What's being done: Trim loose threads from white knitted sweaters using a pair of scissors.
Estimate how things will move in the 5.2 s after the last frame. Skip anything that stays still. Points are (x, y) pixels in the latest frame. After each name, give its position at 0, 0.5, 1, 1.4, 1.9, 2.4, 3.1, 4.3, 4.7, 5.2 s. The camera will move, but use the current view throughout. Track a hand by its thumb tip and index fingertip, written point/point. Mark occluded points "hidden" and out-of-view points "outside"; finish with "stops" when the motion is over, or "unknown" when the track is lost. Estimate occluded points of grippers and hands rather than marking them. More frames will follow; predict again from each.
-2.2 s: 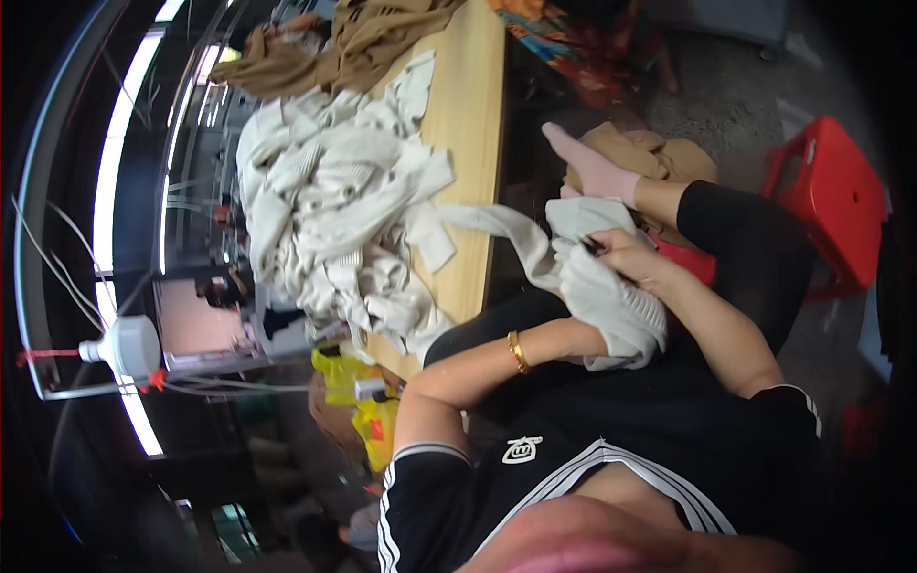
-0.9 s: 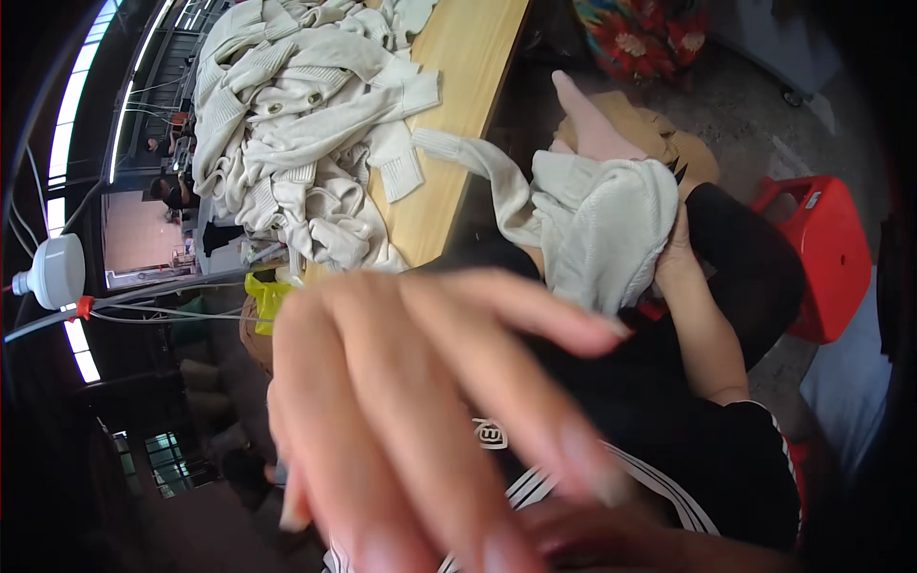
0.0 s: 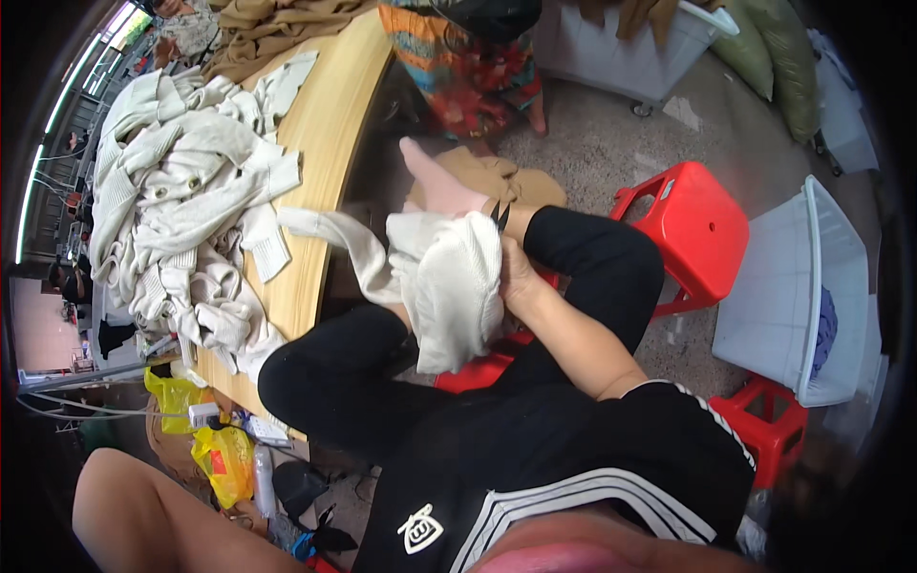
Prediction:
white knitted sweater: (447, 286) (440, 287) (435, 297) (443, 293) (447, 286) (455, 235) (379, 237) hidden (401, 239) (398, 244)
small black thread scissors: (500, 216) (496, 218) (487, 225) (499, 214) (504, 207) hidden hidden hidden (503, 242) (494, 245)
right hand: (478, 217)/(448, 211) (473, 233)/(443, 221) (463, 242)/(435, 226) (465, 215)/(427, 215) (483, 209)/(458, 215) (452, 182)/(389, 153) (279, 83)/(257, 24) (502, 243)/(515, 241) (503, 251)/(515, 246) (496, 253)/(511, 251)

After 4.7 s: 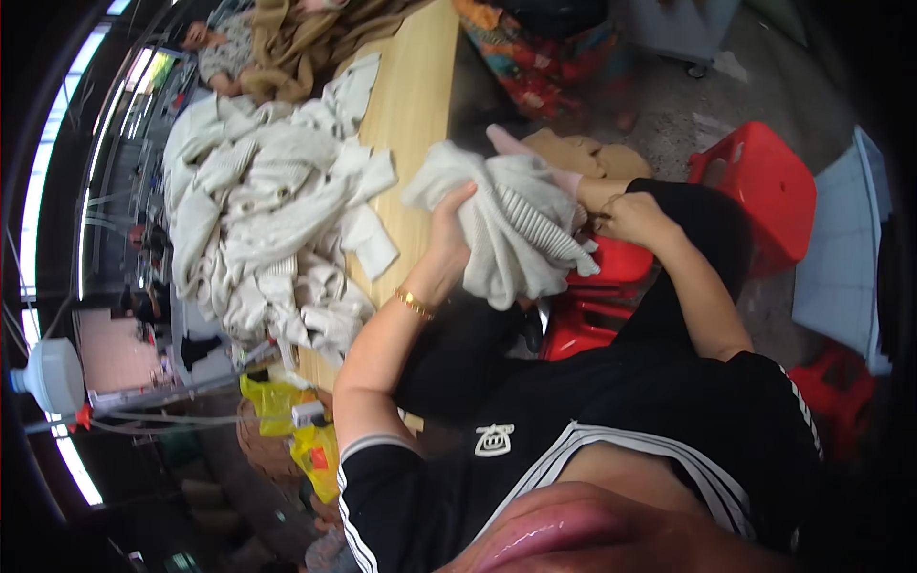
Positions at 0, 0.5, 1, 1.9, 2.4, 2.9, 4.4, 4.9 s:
white knitted sweater: (509, 222) (501, 227) (505, 224) (509, 225) (502, 223) (541, 251) (546, 209) (563, 217)
small black thread scissors: (599, 216) (591, 220) (593, 219) (596, 224) (593, 219) (589, 212) (627, 166) hidden
left hand: (469, 185)/(487, 180) (465, 190)/(479, 181) (467, 187)/(479, 180) (472, 185)/(485, 178) (466, 181)/(479, 178) (562, 263)/(557, 235) (499, 235)/(491, 213) (463, 205)/(458, 180)
right hand: (600, 225)/(610, 219) (594, 228)/(607, 224) (599, 229)/(609, 223) (598, 233)/(613, 224) (591, 210)/(585, 202) (566, 230)/(559, 199) (580, 193)/(571, 150) unknown

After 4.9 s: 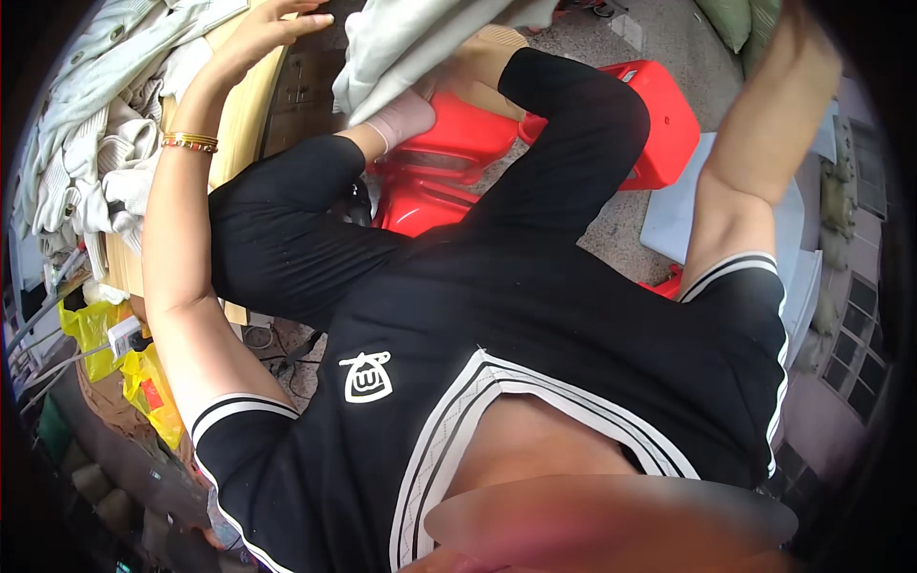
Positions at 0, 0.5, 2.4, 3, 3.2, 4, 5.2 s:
white knitted sweater: (440, 57) (465, 72) outside (454, 69) (454, 43) stops
white knitted sweater: hidden hidden hidden hidden hidden (114, 45) (123, 88)
left hand: (325, 18)/(325, 0) (402, 102)/(395, 101) unknown

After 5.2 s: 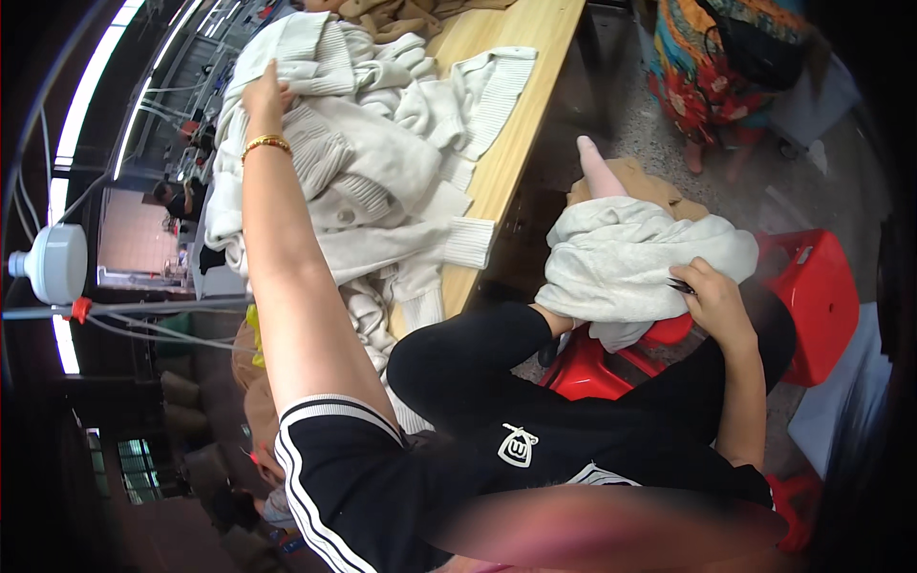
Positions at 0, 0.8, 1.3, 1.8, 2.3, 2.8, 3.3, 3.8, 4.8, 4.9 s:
white knitted sweater: (301, 57) (306, 60) (285, 91) (380, 288) (497, 303) (513, 306) (464, 353) (487, 351) (534, 298) (532, 307)
small black thread scissors: (682, 286) (672, 289) (673, 288) (543, 360) (648, 349) (728, 311) (698, 335) (673, 353) (709, 301) (712, 295)
left hand: (273, 62)/(278, 87) (277, 86)/(264, 58) (273, 148)/(269, 129) (479, 375)/(485, 356) (389, 265)/(375, 244) (378, 300)/(386, 280) (328, 365)/(315, 354) (324, 367)/(315, 351) (323, 317)/(324, 307) (329, 317)/(328, 306)
right hand: (688, 292)/(678, 272) (685, 296)/(674, 274) (681, 297)/(669, 276) (509, 398)/(485, 313) (608, 358)/(604, 333) (699, 304)/(698, 275) (697, 319)/(693, 298) (677, 341)/(652, 322) (693, 282)/(687, 302) (697, 284)/(690, 304)

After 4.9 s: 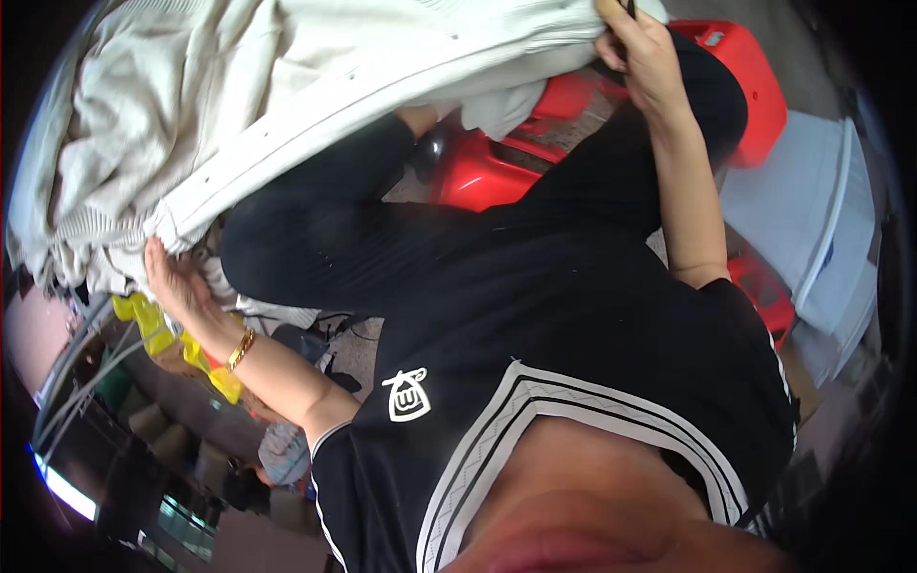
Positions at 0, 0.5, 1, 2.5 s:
white knitted sweater: (358, 72) (349, 98) (342, 87) (333, 89)
small black thread scissors: (628, 9) (600, 20) (558, 48) (546, 47)
left hand: (150, 244)/(149, 234) (193, 170)/(162, 161) (460, 75)/(475, 74) (473, 78)/(482, 81)
right hand: outside/(597, 24) (552, 18)/(566, 46) (509, 49)/(501, 61) (515, 92)/(516, 54)

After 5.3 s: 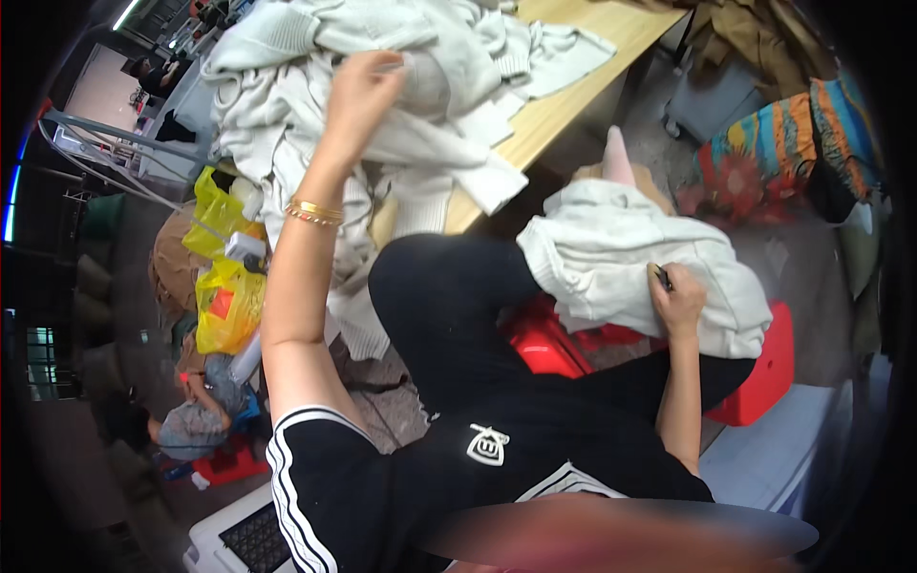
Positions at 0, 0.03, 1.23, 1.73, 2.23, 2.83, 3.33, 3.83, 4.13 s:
white knitted sweater: hidden hidden hidden outside outside outside (387, 65) (452, 279) (451, 296)
white knitted sweater: (394, 129) (394, 129) (394, 129) (370, 104) (348, 100) (357, 106) hidden hidden hidden
small black thread scissors: (663, 278) (665, 274) (590, 230) (678, 283) (683, 281) (666, 324) (656, 327) (603, 303) (548, 296)
left hand: (410, 86)/(404, 73) (378, 72)/(368, 61) (365, 201)/(358, 184) outside (368, 5)/(333, 2) outside unknown
right hand: (651, 273)/(661, 277) (652, 268)/(661, 273) (567, 233)/(555, 218) (662, 277)/(649, 270) (668, 273)/(651, 270) (649, 318)/(638, 314) (637, 320)/(623, 317) (575, 302)/(565, 284) (525, 300)/(503, 270)

